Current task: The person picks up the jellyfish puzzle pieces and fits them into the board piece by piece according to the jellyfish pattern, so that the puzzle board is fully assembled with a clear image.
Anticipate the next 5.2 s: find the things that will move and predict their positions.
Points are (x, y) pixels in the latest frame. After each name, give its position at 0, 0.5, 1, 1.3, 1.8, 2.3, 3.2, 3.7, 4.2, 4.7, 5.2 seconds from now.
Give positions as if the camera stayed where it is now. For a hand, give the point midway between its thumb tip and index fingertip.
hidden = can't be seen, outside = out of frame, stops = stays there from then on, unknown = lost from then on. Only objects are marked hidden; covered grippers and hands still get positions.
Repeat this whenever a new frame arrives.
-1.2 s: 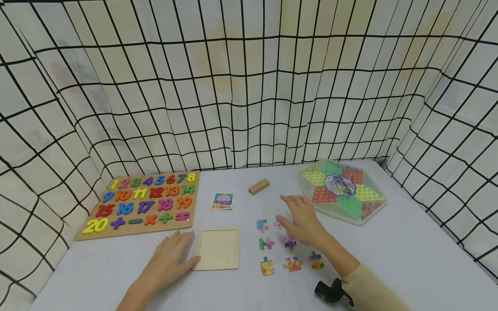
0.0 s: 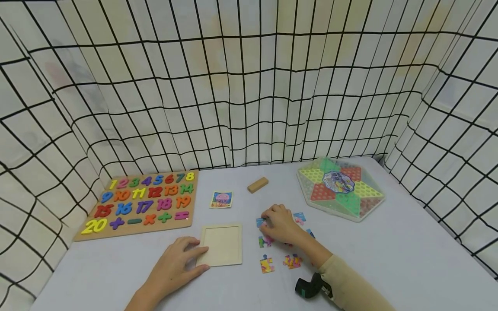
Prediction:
light blue and pink corner puzzle piece: (261, 223) (261, 222) (261, 222) (261, 222) (261, 222) (258, 222) (234, 226) (221, 231) (213, 232) (210, 233) (209, 235)
left hand: (200, 257) (200, 264) (204, 266) (201, 264) (200, 247) (195, 243) stops
right hand: (251, 222) (251, 223) (251, 222) (251, 222) (254, 216) (250, 215) (227, 219) (216, 224) (207, 225) stops

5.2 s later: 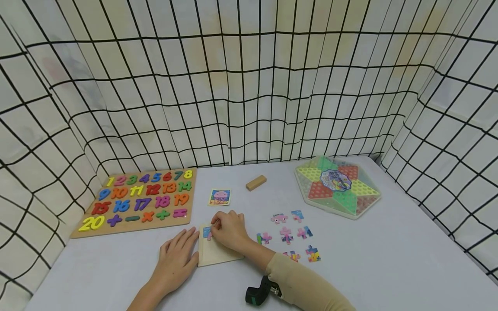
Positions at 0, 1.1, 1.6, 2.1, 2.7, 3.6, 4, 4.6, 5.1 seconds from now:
right hand: (204, 226) (201, 230) (202, 227) (213, 215) (236, 211) (263, 214) (266, 216) stops

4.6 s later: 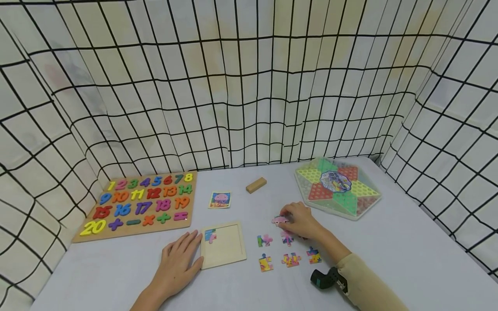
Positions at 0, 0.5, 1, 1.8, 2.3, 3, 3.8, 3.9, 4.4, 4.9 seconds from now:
pink puzzle piece with jellyfish eyes: (280, 220) (278, 220) (276, 220) (259, 219) (241, 224) (221, 232) stops
right hand: (270, 220) (269, 219) (266, 217) (250, 214) (232, 219) (214, 227) stops

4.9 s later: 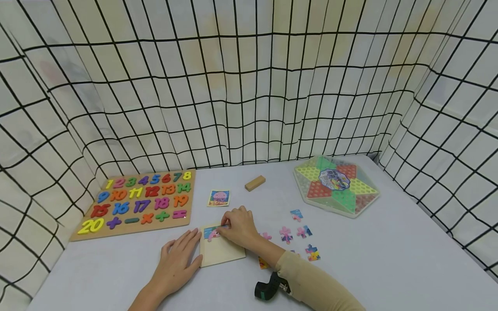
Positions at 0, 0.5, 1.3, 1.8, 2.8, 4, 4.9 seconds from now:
right hand: (211, 228) (210, 229) (211, 228) (216, 222) (253, 206) (285, 212) (288, 210)

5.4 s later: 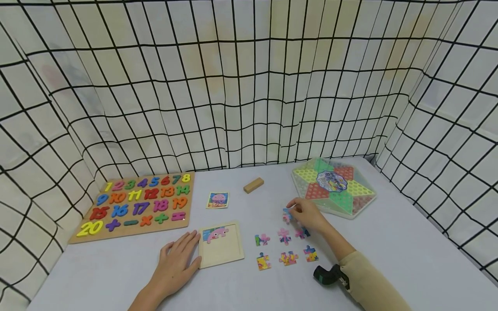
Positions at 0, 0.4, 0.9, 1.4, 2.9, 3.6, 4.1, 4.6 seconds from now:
blue corner puzzle piece with pink tab: (287, 214) (274, 214) (259, 216) (244, 223) (230, 229) stops
right hand: (278, 209) (265, 209) (250, 211) (236, 217) (222, 224) stops

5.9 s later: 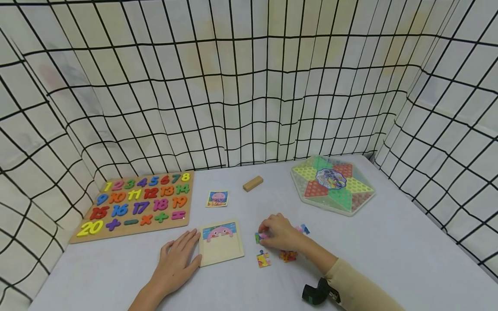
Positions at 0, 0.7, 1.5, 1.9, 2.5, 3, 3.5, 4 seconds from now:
green and pink edge puzzle piece: (261, 237) (262, 237) (253, 234) (243, 233) (225, 235) (215, 240) (210, 242) (209, 243)
right hand: (251, 237) (252, 237) (244, 231) (234, 230) (218, 232) (208, 236) (203, 236) (202, 237)

